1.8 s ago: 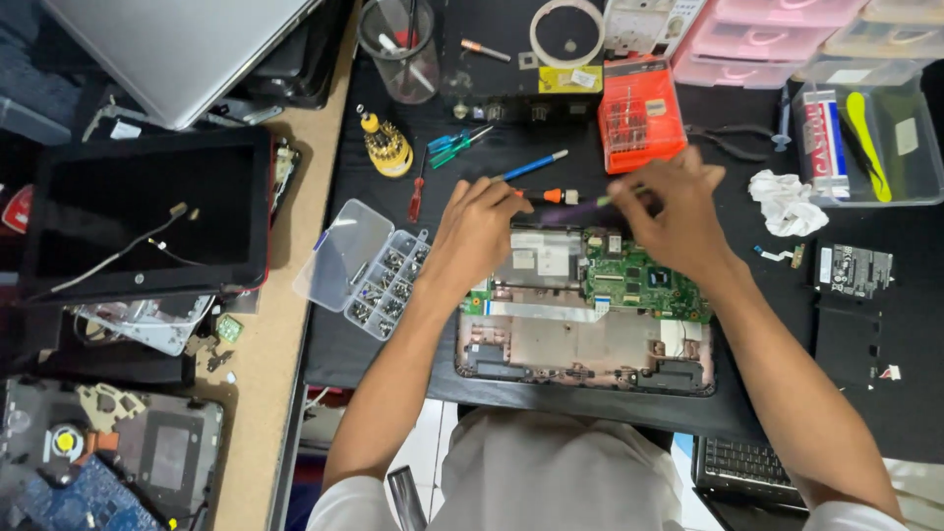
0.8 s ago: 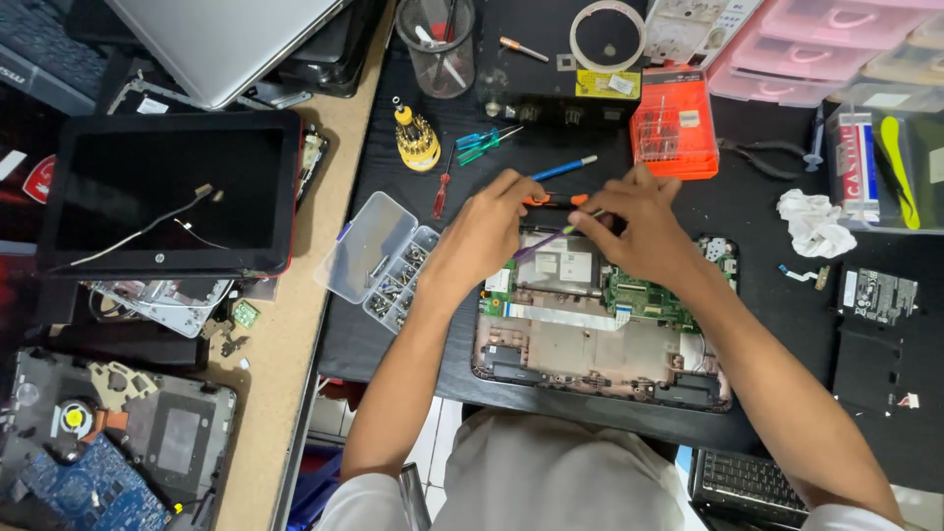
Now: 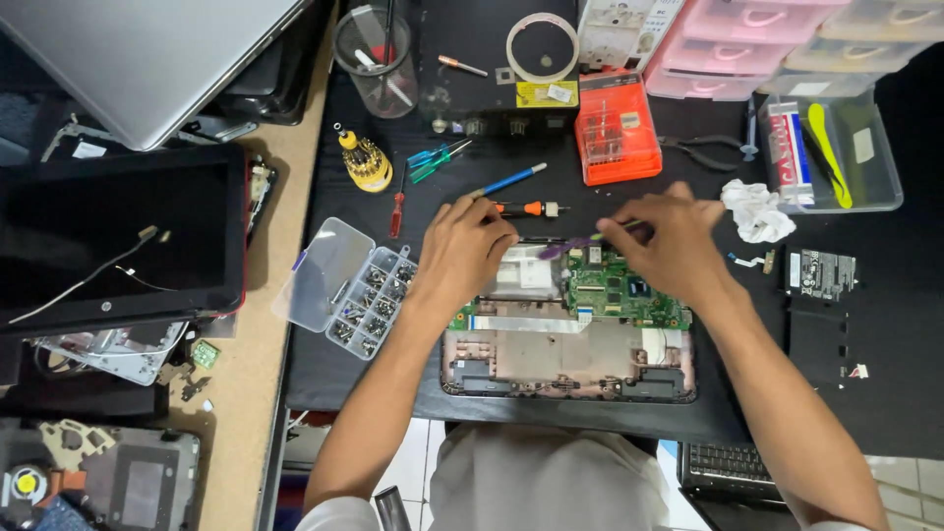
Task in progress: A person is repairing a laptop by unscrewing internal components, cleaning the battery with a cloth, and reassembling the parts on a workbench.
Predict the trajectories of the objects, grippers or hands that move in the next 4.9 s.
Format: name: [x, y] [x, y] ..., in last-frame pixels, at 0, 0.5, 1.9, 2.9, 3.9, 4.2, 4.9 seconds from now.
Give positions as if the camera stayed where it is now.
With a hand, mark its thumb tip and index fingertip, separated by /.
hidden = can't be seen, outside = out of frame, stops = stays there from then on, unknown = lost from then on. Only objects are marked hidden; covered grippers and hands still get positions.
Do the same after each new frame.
purple toothbrush: [596, 237] [647, 213] [657, 233] [655, 241] [700, 236] [733, 235] [754, 257]
left hand: [512, 237]/[509, 237] [528, 247]/[528, 238] [528, 308]/[534, 233] [540, 262]/[567, 261] [545, 257]/[580, 254] [540, 260]/[577, 256] [587, 302]/[589, 256]
right hand: [602, 226]/[612, 232] [654, 201]/[659, 212] [660, 221]/[665, 226] [654, 237]/[663, 233] [699, 225]/[706, 227] [722, 225]/[730, 232] [765, 240]/[772, 257]

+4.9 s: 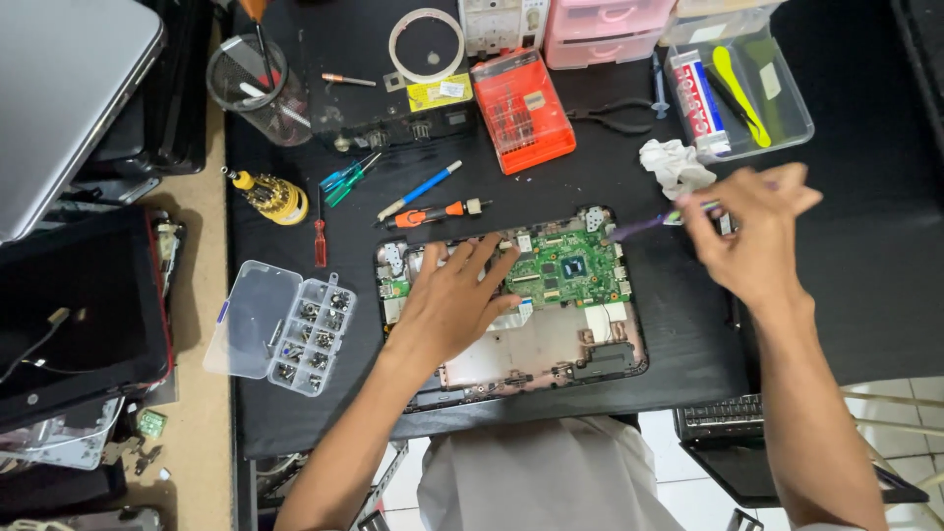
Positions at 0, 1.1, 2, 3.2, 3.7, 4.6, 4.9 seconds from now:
purple toothbrush: [676, 217] [627, 260] [580, 255] [606, 261] [655, 300] [685, 269] [674, 251]
left hand: [518, 295]/[513, 248] [532, 307]/[512, 236] [513, 319]/[509, 244] [525, 321]/[508, 230] [527, 311]/[509, 234] stops
right hand: [681, 199]/[693, 214] [628, 246]/[634, 253] [569, 251]/[574, 254] [610, 246]/[620, 257] [666, 292]/[672, 292] [689, 255]/[708, 264] [677, 237]/[693, 248]

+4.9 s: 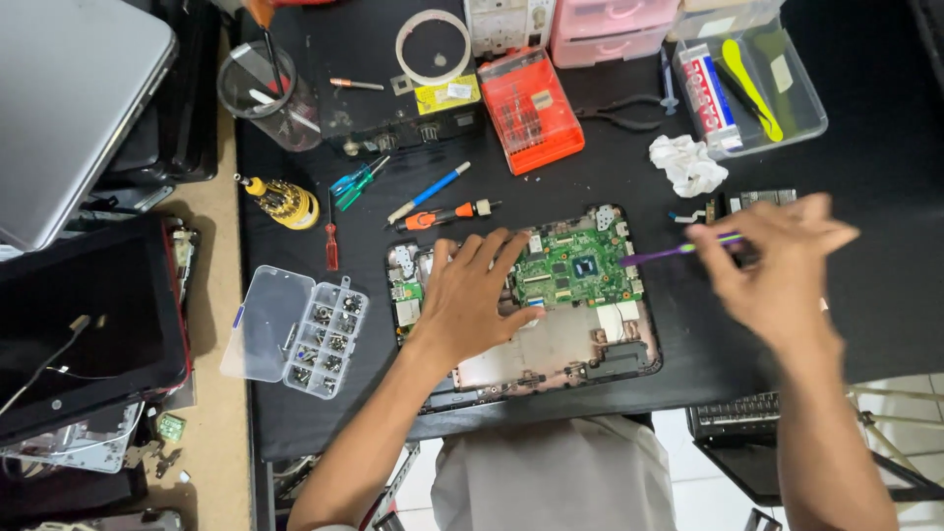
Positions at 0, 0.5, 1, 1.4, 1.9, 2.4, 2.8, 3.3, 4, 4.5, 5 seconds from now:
purple toothbrush: [689, 248] [701, 232] [696, 216] [665, 226] [671, 188] [663, 174] [648, 183] [606, 205] [593, 214] [629, 207] [614, 189]
left hand: [543, 309]/[526, 233] [543, 310]/[524, 234] [543, 310]/[524, 234] [544, 311]/[525, 235] [544, 311]/[525, 234] [544, 311]/[525, 233] [543, 310]/[525, 233] [543, 309]/[525, 234] [544, 311]/[521, 224] [541, 312]/[520, 225] [537, 318]/[513, 218]
right hand: [693, 234]/[709, 244] [701, 214]/[719, 224] [697, 200]/[718, 206] [666, 215]/[676, 220] [676, 166]/[685, 177] [661, 157]/[676, 159] [645, 174]/[657, 174] [608, 187]/[622, 195] [598, 202]/[611, 216] [636, 193]/[647, 189] [622, 171]/[636, 177]

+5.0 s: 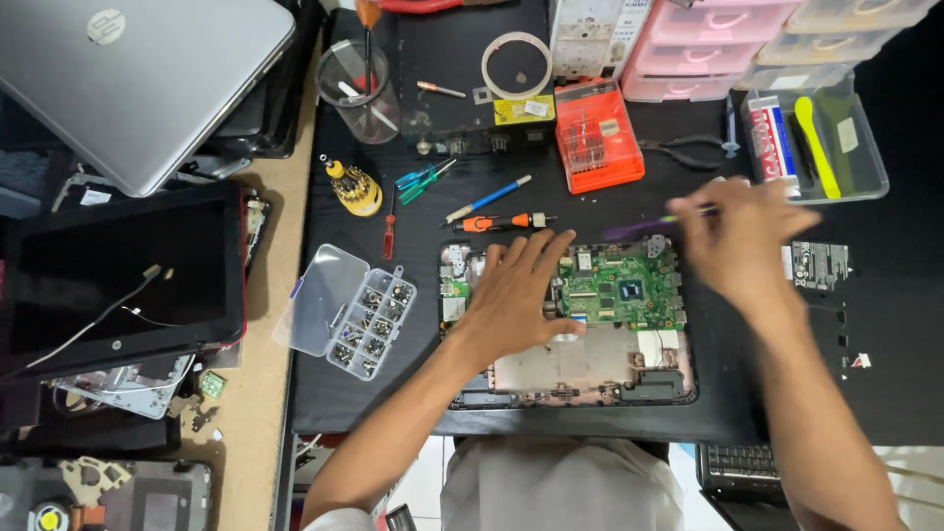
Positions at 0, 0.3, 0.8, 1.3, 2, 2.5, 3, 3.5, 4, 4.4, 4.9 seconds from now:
purple toothbrush: [668, 220] [629, 206] [585, 201] [581, 202] [604, 205] [627, 225] [587, 261] [613, 258] [643, 271] [633, 286] [631, 312]
left hand: [583, 331]/[573, 232] [581, 334]/[568, 227] [580, 336]/[565, 232] [578, 335]/[558, 251] [579, 334]/[556, 254] [576, 333]/[554, 254] [547, 336]/[542, 252] [532, 320]/[551, 288] [569, 320]/[565, 260] [566, 327]/[566, 257] [558, 325]/[567, 257]
right hand: [679, 204]/[691, 211] [631, 196]/[632, 196] [579, 196]/[587, 190] [574, 197]/[580, 192] [607, 198]/[623, 190] [632, 213]/[647, 218] [584, 252]/[595, 251] [609, 253]/[620, 254] [646, 262]/[660, 265] [626, 282]/[630, 287] [632, 302]/[639, 301]

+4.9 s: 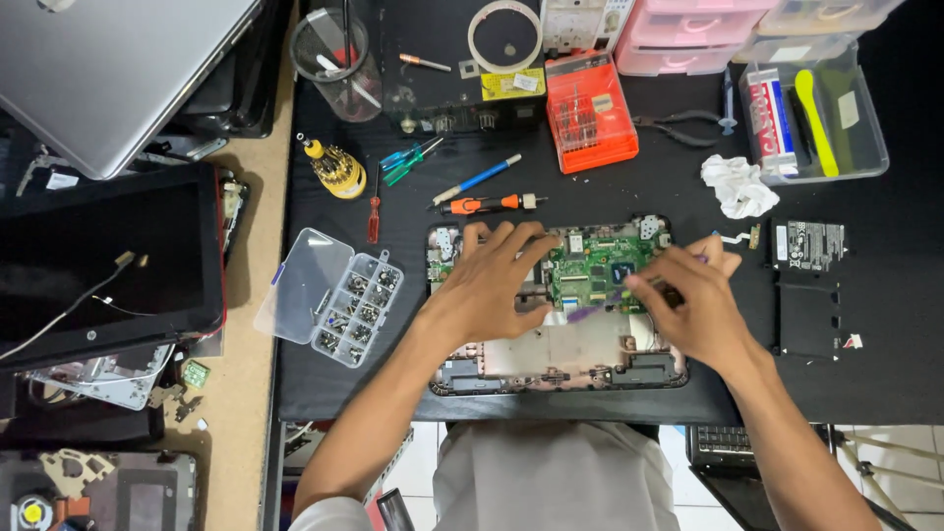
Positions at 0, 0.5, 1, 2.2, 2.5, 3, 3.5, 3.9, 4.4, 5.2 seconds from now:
purple toothbrush: [622, 295] [642, 301] [670, 295] [748, 313] [757, 292] [687, 332] [677, 330] [674, 335] [696, 324] [733, 291]
left hand: [547, 310]/[557, 240] [556, 300]/[557, 242] [570, 302]/[561, 235] [572, 303]/[562, 235] [617, 318]/[613, 306] [658, 306]/[639, 308] [650, 304]/[635, 308] [648, 302]/[635, 309] [621, 292]/[627, 304] [629, 292]/[627, 290]
right hand: [623, 285]/[631, 284] [647, 281]/[655, 286] [674, 287]/[683, 296] [762, 303]/[769, 320] [728, 327]/[755, 289] [670, 314]/[664, 307] [660, 308]/[670, 307] [658, 307]/[668, 307] [680, 309]/[678, 297] [728, 309]/[744, 338]

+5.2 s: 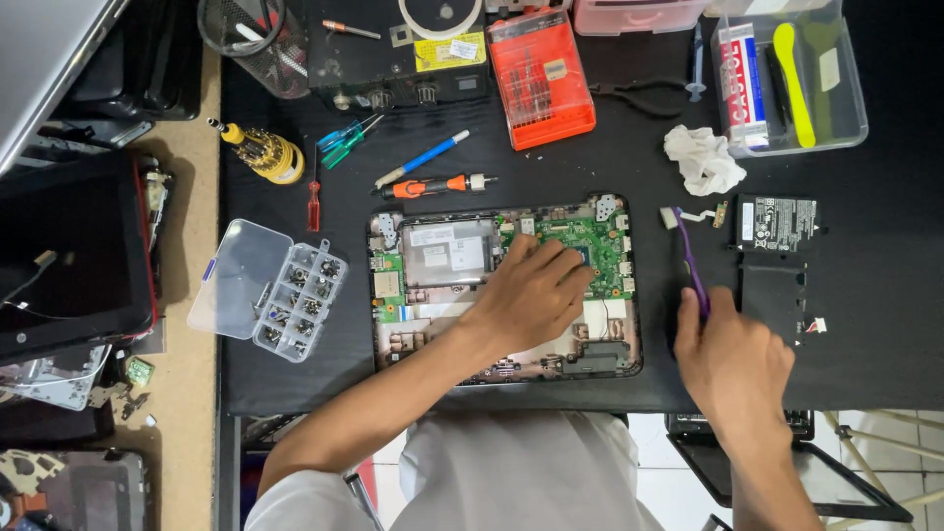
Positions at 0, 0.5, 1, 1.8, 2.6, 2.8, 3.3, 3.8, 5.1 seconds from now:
purple toothbrush: [695, 276] [678, 256] [678, 256] [602, 260] [596, 225] [571, 255] [696, 226] [613, 188] [562, 143]
left hand: [582, 280]/[580, 278] [593, 296]/[584, 299] [507, 253]/[517, 242] [428, 204]/[435, 190] [458, 223]/[459, 222] [470, 225]/[468, 228] [488, 242]/[498, 239] [404, 174]/[409, 168] [518, 266]/[534, 259]
right hand: [690, 295]/[708, 323] [626, 305]/[623, 299] [706, 277]/[711, 267] [624, 274]/[610, 270] [592, 242]/[593, 247] [578, 261]/[583, 271] [707, 244]/[703, 235] [636, 209]/[624, 214] [738, 284]/[819, 278]

